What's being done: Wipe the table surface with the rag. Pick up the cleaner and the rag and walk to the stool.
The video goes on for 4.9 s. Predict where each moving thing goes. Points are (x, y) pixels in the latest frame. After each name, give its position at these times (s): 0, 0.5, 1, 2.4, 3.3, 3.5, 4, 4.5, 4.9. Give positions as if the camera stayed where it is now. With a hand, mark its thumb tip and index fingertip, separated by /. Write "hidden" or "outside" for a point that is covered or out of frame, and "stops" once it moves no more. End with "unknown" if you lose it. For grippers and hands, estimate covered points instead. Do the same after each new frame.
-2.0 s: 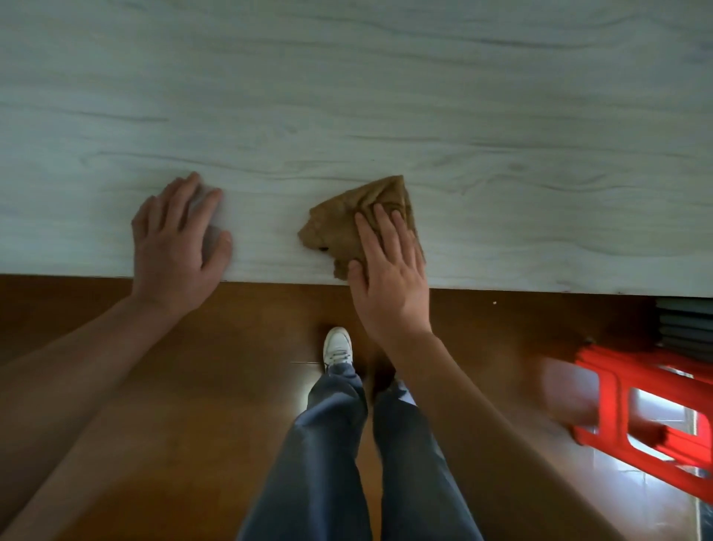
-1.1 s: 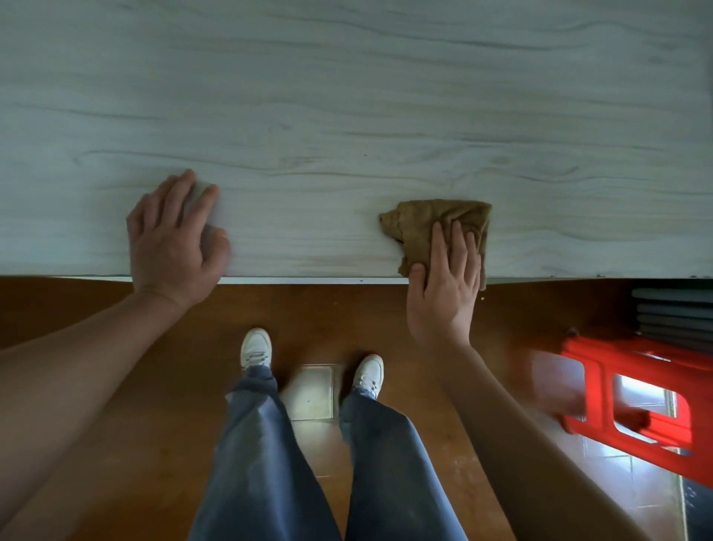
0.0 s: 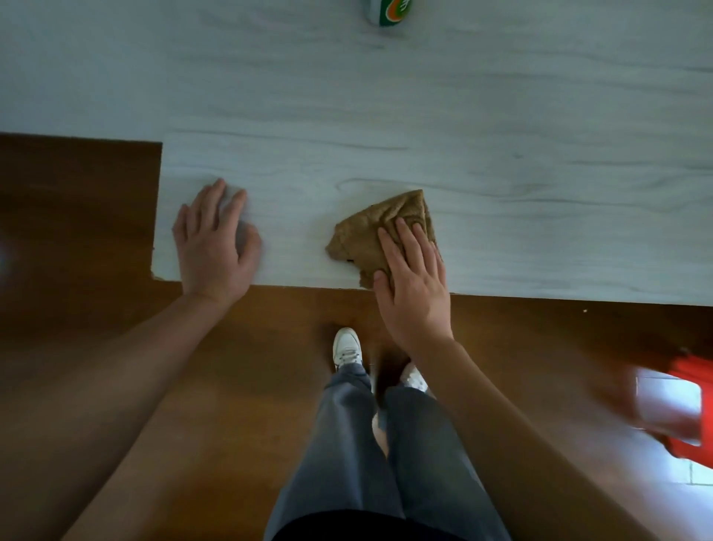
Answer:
brown cleaning rag: (384, 235) (459, 248) (394, 254) outside (296, 94) (297, 95) (308, 106) (306, 107) (273, 122)
white and green spray bottle: (389, 10) (389, 10) (389, 10) (389, 10) (389, 10) (389, 10) outside outside (62, 75)
left hand: (249, 224)/(237, 194) (247, 224)/(237, 193) (246, 227)/(236, 195) (170, 147)/(172, 120) (227, 33)/(239, 20) outside outside (268, 24)/outside (67, 102)/(48, 62)
right hand: (384, 268)/(389, 229) (455, 281)/(464, 242) (380, 285)/(395, 246) (191, 19)/outside (286, 122)/(324, 87) (289, 99)/(333, 89) (301, 126)/(344, 92) (299, 125)/(340, 94) (279, 142)/(294, 102)

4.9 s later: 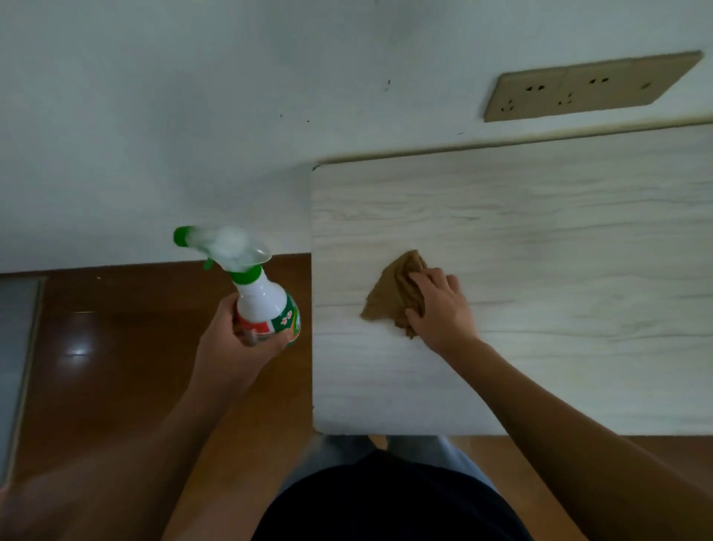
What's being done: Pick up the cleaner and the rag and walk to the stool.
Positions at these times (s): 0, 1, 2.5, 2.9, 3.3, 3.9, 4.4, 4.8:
brown cleaning rag: (399, 292) (356, 366) outside outside outside outside outside outside
white and green spray bottle: (260, 296) (212, 302) outside outside outside outside outside outside
left hand: (291, 340)/(258, 296) (204, 355)/(198, 307) outside outside outside outside outside outside
right hand: (407, 309)/(413, 273) (348, 374)/(363, 371) outside outside outside outside outside outside

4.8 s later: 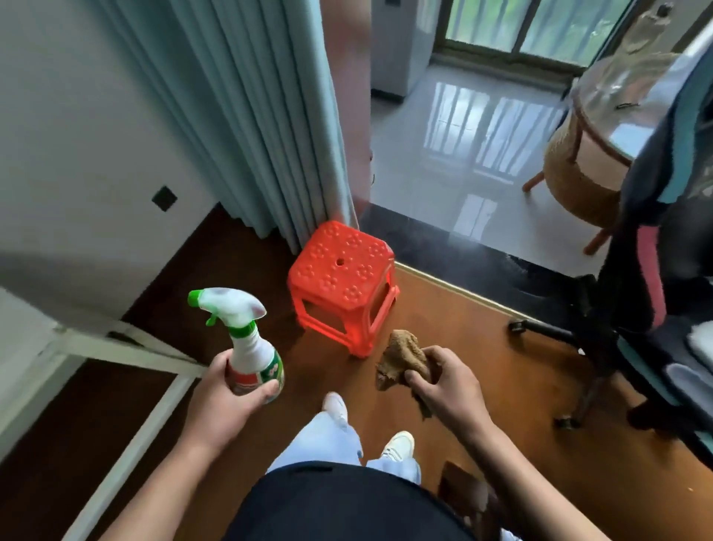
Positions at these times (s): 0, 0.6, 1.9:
brown cleaning rag: (403, 361) (379, 255) (320, 245)
white and green spray bottle: (251, 350) (273, 257) (303, 263)
left hand: (279, 387)/(255, 357) (294, 288)/(271, 268) (318, 259)/(296, 264)
right hand: (408, 375)/(417, 363) (384, 263)/(391, 257) (331, 250)/(321, 242)

